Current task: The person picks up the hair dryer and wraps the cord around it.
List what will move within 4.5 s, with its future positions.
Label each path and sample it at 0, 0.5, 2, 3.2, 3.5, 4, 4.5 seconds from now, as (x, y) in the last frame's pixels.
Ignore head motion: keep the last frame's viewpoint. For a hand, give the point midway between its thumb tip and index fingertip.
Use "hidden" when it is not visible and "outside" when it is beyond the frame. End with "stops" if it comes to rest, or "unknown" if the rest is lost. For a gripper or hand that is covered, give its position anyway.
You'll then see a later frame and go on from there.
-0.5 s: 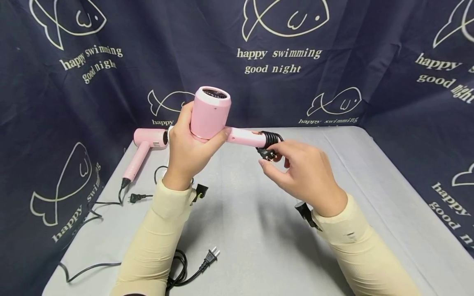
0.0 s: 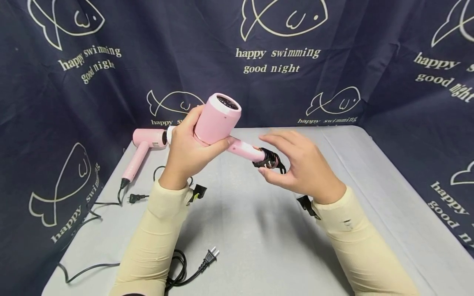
pink hair dryer: (224, 136) (224, 135) (298, 129) (343, 139) stops
left hand: (227, 124) (225, 125) (227, 126) (234, 130) (236, 131) (235, 132) (217, 124)
right hand: (266, 154) (261, 156) (320, 142) (365, 152) (367, 150) (355, 153) (351, 156)

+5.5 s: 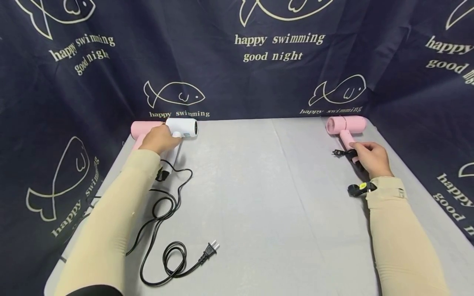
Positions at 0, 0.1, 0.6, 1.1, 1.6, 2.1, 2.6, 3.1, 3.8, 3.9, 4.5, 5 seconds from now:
white hair dryer: (179, 132) (179, 132) (177, 133) (177, 132) (185, 127) (199, 96) (207, 80) (190, 82) (195, 101) (193, 101) (220, 102) (213, 121)
left hand: (177, 140) (177, 141) (179, 145) (178, 147) (182, 144) (202, 120) (223, 107) (216, 105) (229, 109) (232, 111) (243, 137) (196, 104)
right hand: (361, 143) (361, 143) (360, 133) (349, 126) (347, 126) (341, 128) (333, 133) (320, 135) (275, 132) (267, 135) (278, 131) (276, 144)

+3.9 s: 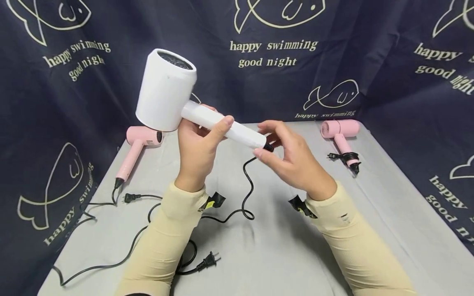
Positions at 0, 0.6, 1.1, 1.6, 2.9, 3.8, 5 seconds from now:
white hair dryer: (186, 107) (212, 108) (201, 128) (189, 125) (190, 136) (184, 132) (174, 122)
left hand: (227, 116) (238, 141) (191, 109) (177, 102) (180, 112) (172, 107) (157, 100)
right hand: (262, 139) (273, 135) (271, 148) (272, 135) (276, 140) (271, 148) (260, 160)

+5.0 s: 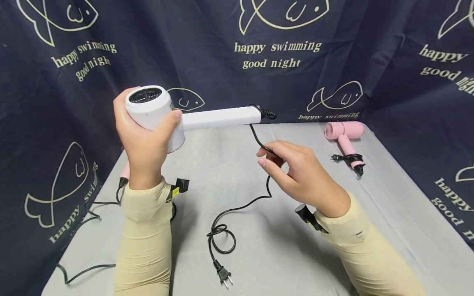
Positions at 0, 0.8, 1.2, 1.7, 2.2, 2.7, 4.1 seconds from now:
white hair dryer: (181, 122) (195, 134) (196, 137) (195, 139) (193, 137) (190, 132) (188, 125)
left hand: (164, 100) (183, 110) (187, 113) (187, 115) (184, 111) (180, 106) (177, 102)
right hand: (265, 160) (279, 150) (282, 148) (280, 149) (276, 150) (267, 158) (265, 167)

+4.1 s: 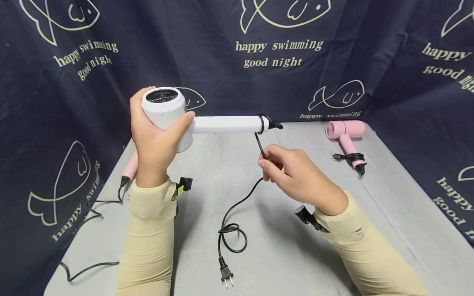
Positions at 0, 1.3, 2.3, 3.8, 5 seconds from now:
white hair dryer: (190, 124) (199, 137) (199, 142) (186, 128) (188, 125)
left hand: (178, 101) (189, 113) (190, 115) (174, 101) (174, 100)
right hand: (266, 166) (285, 145) (283, 148) (265, 157) (266, 167)

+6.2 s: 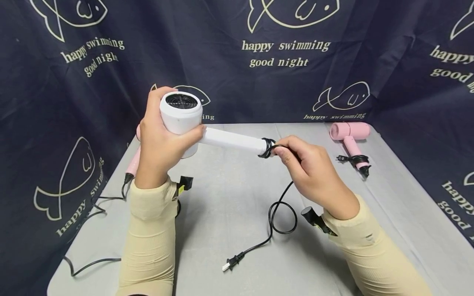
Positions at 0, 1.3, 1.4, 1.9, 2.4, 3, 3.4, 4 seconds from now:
white hair dryer: (203, 134) (205, 142) (204, 142) (201, 135) (197, 129) (191, 120) (193, 122) (204, 130)
left hand: (193, 109) (197, 115) (196, 114) (192, 107) (185, 101) (177, 95) (181, 97) (194, 103)
right hand: (279, 152) (281, 157) (282, 156) (282, 156) (271, 158) (263, 166) (268, 165) (277, 159)

